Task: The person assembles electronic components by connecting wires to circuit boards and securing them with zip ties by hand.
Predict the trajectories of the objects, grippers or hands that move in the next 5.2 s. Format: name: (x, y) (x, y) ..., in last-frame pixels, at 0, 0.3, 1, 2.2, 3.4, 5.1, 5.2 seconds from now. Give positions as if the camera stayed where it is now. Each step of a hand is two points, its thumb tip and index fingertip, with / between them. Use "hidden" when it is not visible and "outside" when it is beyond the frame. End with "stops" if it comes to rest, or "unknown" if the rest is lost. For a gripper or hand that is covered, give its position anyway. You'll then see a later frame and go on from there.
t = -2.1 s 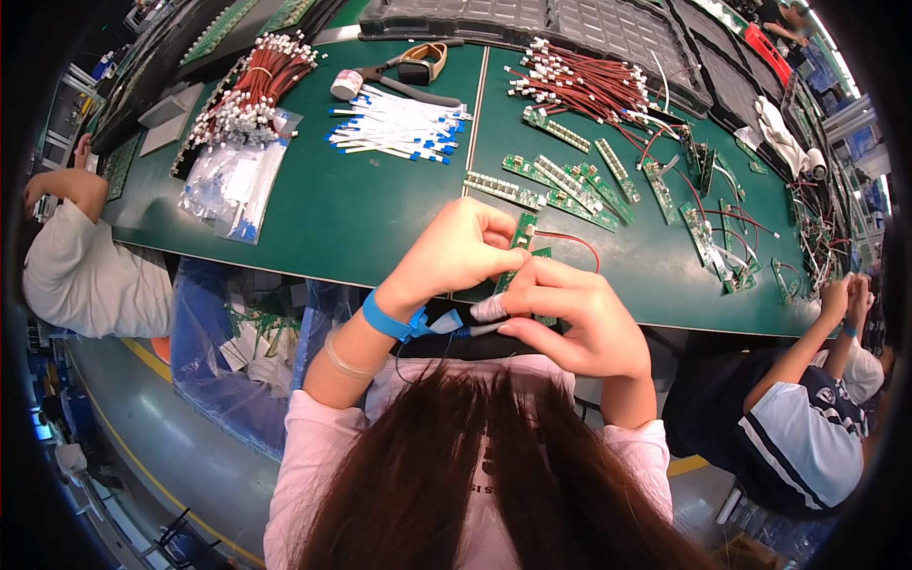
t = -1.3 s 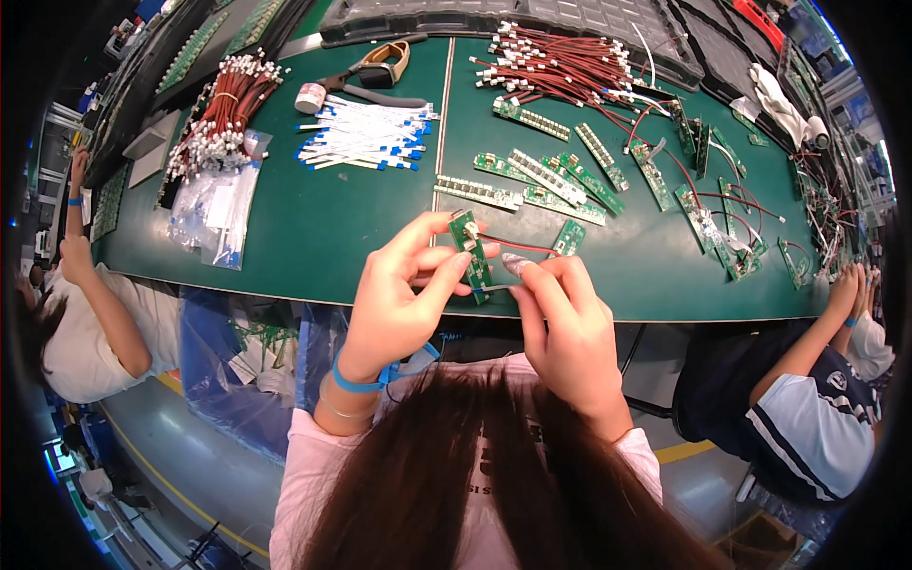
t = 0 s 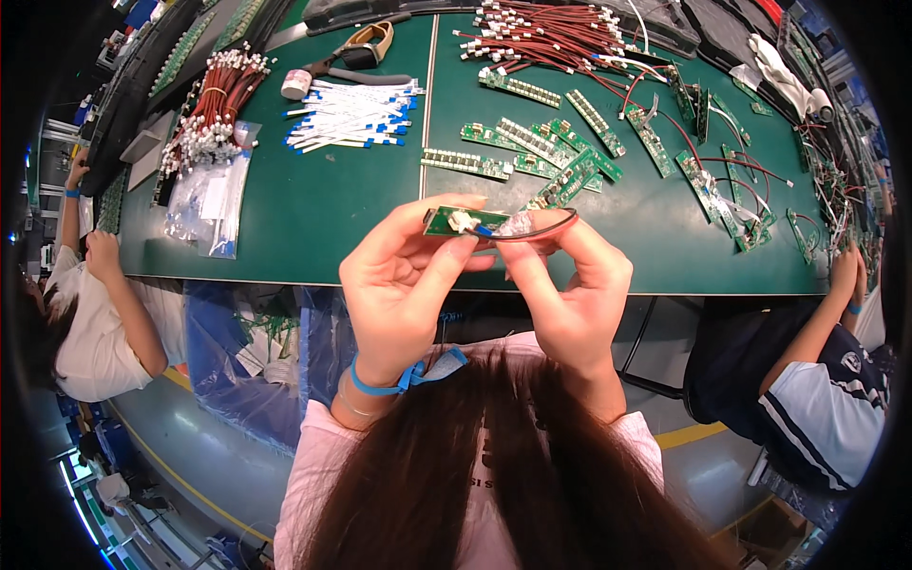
narrow green LED circuit board: (465, 222) (467, 223) (469, 228) (462, 218) (461, 219) (771, 172) (735, 173)
green circuit board with red wire and ribbon cable: (566, 182) (567, 186) (578, 185) (572, 185) (565, 185) (764, 230) (759, 229)
left hand: (464, 239)/(462, 197) (471, 243)/(471, 200) (475, 247)/(474, 201) (465, 247)/(463, 200) (464, 243)/(459, 200) (545, 193)/(556, 213) (534, 184)/(546, 198)
right hand: (509, 238)/(511, 228) (512, 243)/(515, 231) (513, 248)/(524, 236) (505, 242)/(516, 239) (502, 239)/(512, 233) (792, 183)/(794, 187) (782, 173)/(787, 175)

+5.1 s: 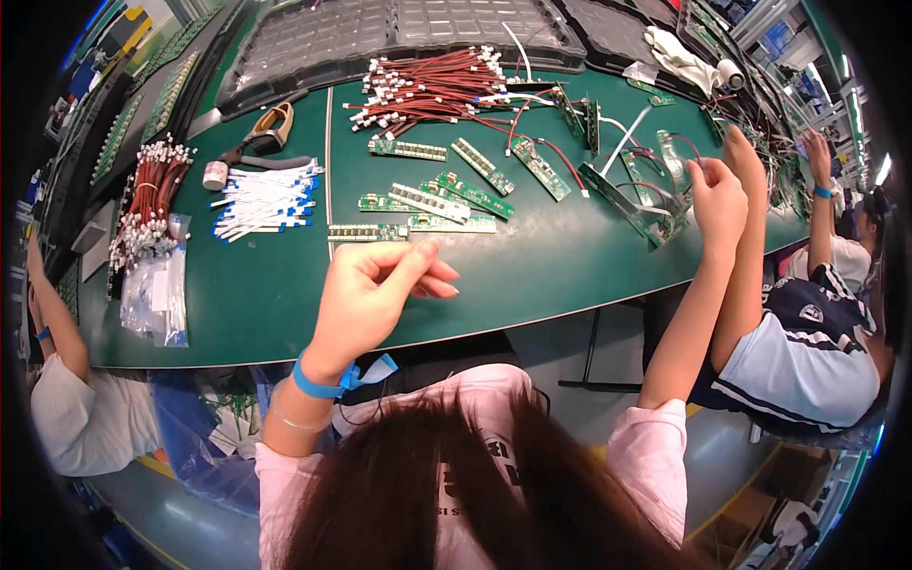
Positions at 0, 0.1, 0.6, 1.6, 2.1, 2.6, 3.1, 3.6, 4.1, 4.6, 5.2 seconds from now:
narrow green LED circuit board: (673, 161) (635, 175) stops
narrow green LED circuit board: (368, 232) (368, 232) (368, 232) (368, 232) (384, 225) (400, 266) (395, 274) (404, 294) (405, 318) (407, 306) (400, 301)
green circuit board with red wire and ribbon cable: (616, 199) (616, 199) (616, 191) (466, 280) (476, 268) (440, 286) (432, 299) (421, 317) (429, 329) (449, 323) (473, 315)
left hand: (433, 250)/(450, 264) (421, 244)/(438, 253) (414, 270)/(426, 264) (467, 299)/(467, 264) (371, 246)/(379, 224) (394, 295)/(397, 245) (389, 304)/(390, 250) (394, 323)/(395, 274) (405, 327)/(406, 278) (399, 311)/(399, 256) (394, 307)/(406, 261)
right hand: (700, 163)/(704, 166) (686, 158)/(693, 157) (611, 178)/(625, 172) (541, 177)/(506, 168) (493, 224)/(480, 220) (438, 276)/(447, 266) (434, 284)/(451, 292) (432, 303)/(451, 311) (428, 304)/(443, 303) (433, 292)/(422, 285) (551, 242)/(556, 199)

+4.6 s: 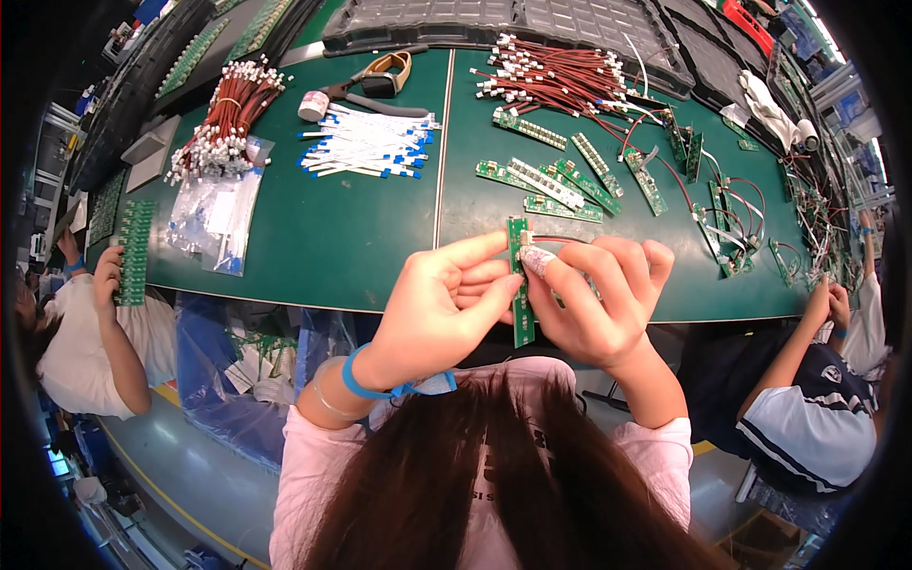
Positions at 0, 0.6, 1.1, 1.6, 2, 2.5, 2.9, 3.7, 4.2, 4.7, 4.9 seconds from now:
narrow green LED circuit board: (520, 281) (515, 275) (450, 249) (466, 229) (500, 245) (536, 264) (537, 272) (509, 282) stops
green circuit board with red wire and ribbon cable: (564, 305) (585, 303) (530, 401) (510, 237) (527, 261) (555, 288) (561, 293) (608, 279) (614, 271) (608, 261) (610, 262)
left hand: (513, 283)/(521, 229) (511, 279)/(529, 236) (453, 254)/(463, 219) (469, 230)/(477, 202) (509, 246)/(507, 242) (543, 273)/(544, 267) (545, 283)/(543, 276) (507, 298)/(515, 258) (506, 295)/(510, 261) stops
right hand: (546, 272)/(548, 263) (690, 252)/(700, 218) (558, 384)/(542, 384) (524, 269)/(536, 253) (514, 333)/(499, 311) (504, 340)/(490, 329) (498, 370)/(503, 361) (538, 310)/(551, 308) (539, 298)/(555, 301) (535, 298)/(546, 289) (534, 302)/(546, 296)

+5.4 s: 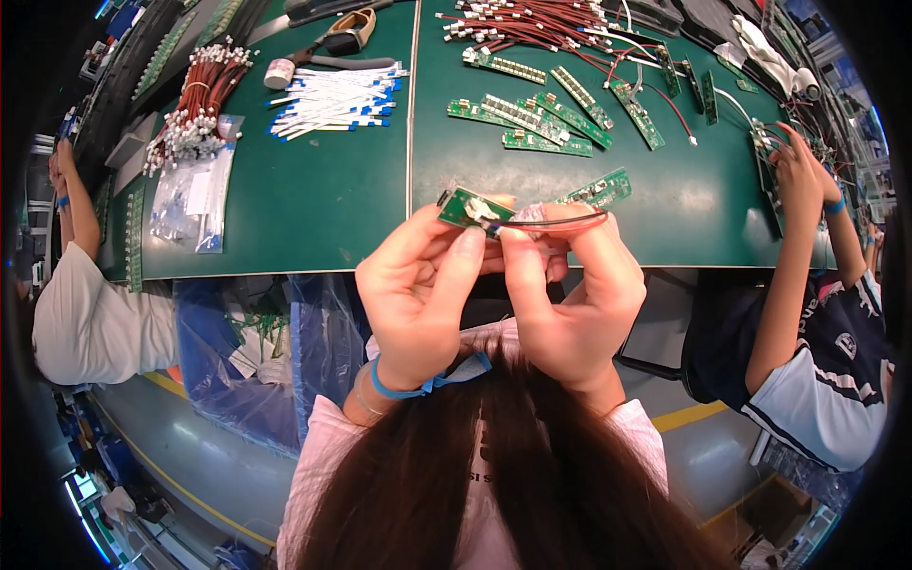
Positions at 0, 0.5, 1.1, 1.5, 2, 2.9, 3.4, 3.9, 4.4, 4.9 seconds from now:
narrow green LED circuit board: (479, 212) (480, 190) (743, 181) (749, 142) stops
green circuit board with red wire and ribbon cable: (593, 194) (603, 189) (770, 224) (766, 201) stops
narrow green LED circuit board: (524, 120) (524, 120) (524, 120) (534, 121) (522, 133) (525, 203) (524, 216) (529, 198) (516, 224) (525, 234)
green circuit board with red wire and ribbon cable: (636, 114) (636, 114) (636, 114) (636, 114) (666, 149) (557, 202) (611, 208) (668, 217) (583, 225) (593, 217)
left hand: (473, 233)/(484, 194) (479, 197)/(480, 172) (576, 181)/(582, 188) (513, 124)/(525, 107) (492, 122)/(508, 107) (527, 190)/(548, 179) (523, 219)/(538, 186) (514, 234)/(523, 182) (519, 222)/(523, 192) (522, 234)/(537, 192)
right hand: (511, 243)/(526, 222) (525, 237)/(546, 200) (785, 189)/(787, 185) (679, 129)/(687, 93) (736, 103)/(727, 87) (570, 181)/(567, 179) (577, 200)/(589, 198) (581, 213)/(582, 211) (558, 213)/(561, 199) (546, 220)/(552, 212)

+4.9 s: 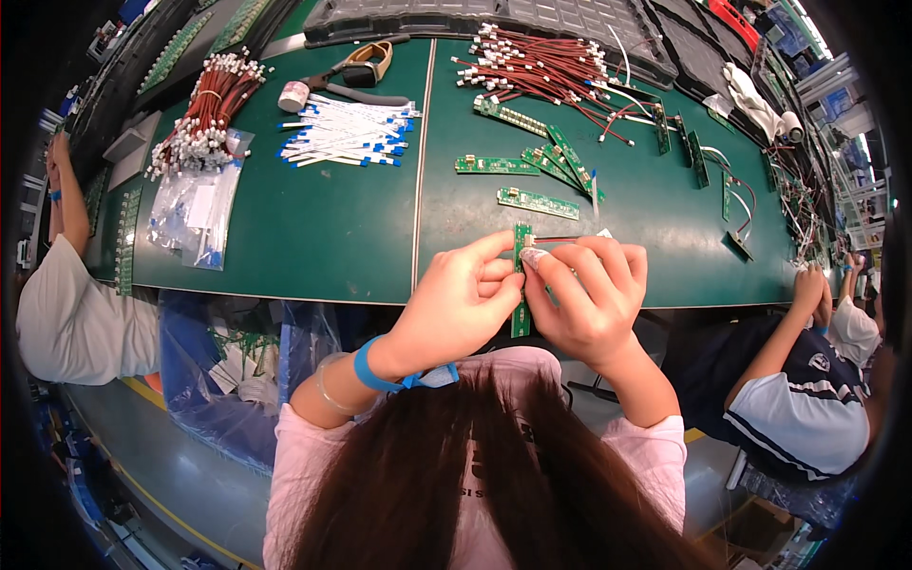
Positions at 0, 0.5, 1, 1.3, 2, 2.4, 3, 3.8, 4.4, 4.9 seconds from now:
narrow green LED circuit board: (522, 279) (517, 280) (488, 272) (436, 219) (427, 194) (455, 215) (500, 232) (458, 233) (468, 244) (467, 247)
green circuit board with red wire and ribbon cable: (584, 267) (595, 261) (567, 409) (478, 379) (493, 204) (497, 252) (524, 253) (531, 207) (546, 212) (541, 213)
left hand: (520, 279)/(534, 241) (520, 279)/(541, 242) (490, 272)/(507, 255) (442, 229)/(460, 201) (432, 197)/(441, 166) (459, 217)/(472, 201) (505, 240)/(515, 230) (466, 254)/(477, 221) (472, 265)/(483, 231) (471, 267)/(483, 231)
right hand: (541, 268)/(549, 262) (702, 236)/(702, 219) (548, 380)/(502, 389) (519, 367)/(493, 345) (498, 251)/(516, 232) (490, 292)/(518, 232) (453, 328)/(438, 314) (496, 260)/(512, 253) (500, 258)/(522, 260) (507, 253)/(521, 261)

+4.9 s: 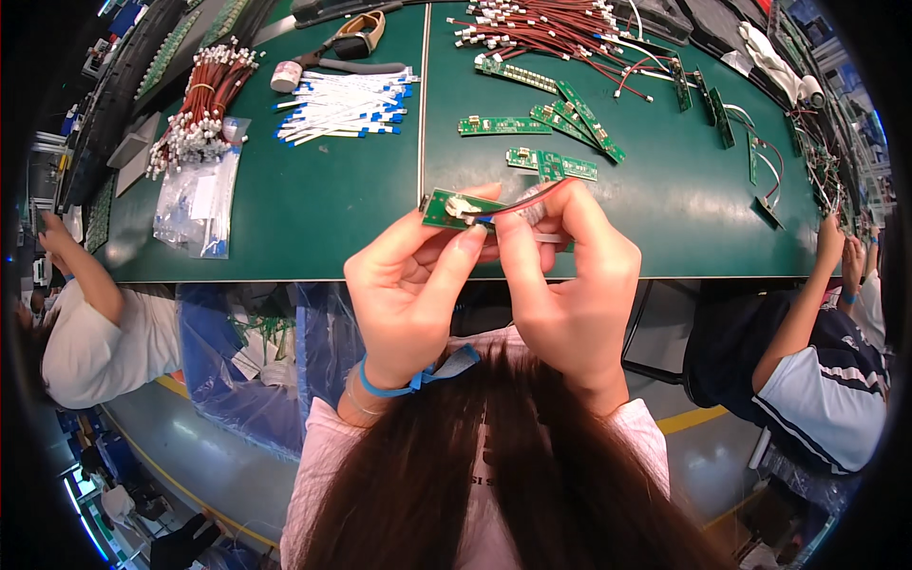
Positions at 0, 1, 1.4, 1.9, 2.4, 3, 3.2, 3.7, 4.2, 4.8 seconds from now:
narrow green LED circuit board: (463, 211) (462, 215) (510, 197) (697, 188) (763, 195) stops
green circuit board with red wire and ribbon cable: (550, 171) (549, 167) (542, 166) (723, 209) hidden hidden hidden hidden hidden hidden
narrow green LED circuit board: (590, 123) (590, 123) (590, 123) (590, 123) (590, 123) (602, 110) (567, 64) (524, 215) (514, 239) (509, 236)
green circuit board with red wire and ribbon cable: (681, 85) (681, 85) (681, 85) (681, 85) (679, 70) (675, 49) (718, 127) (666, 199) (577, 299) (582, 233)
left hand: (473, 234)/(484, 193) (470, 229)/(482, 198) (490, 190)/(509, 178) (599, 178)/(592, 196) (556, 131)/(598, 111) (587, 119)/(607, 105) (579, 62)/(566, 42) (526, 202)/(536, 184) (508, 248)/(524, 199) (505, 265)/(512, 222)
right hand: (514, 217)/(530, 225) (502, 234)/(510, 218) (576, 224)/(602, 184) (743, 188)/(745, 187) (652, 84)/(639, 68) (765, 48)/(764, 38) (763, 57)/(750, 39) (579, 212)/(576, 204) (561, 245)/(562, 232) (585, 262)/(583, 247)

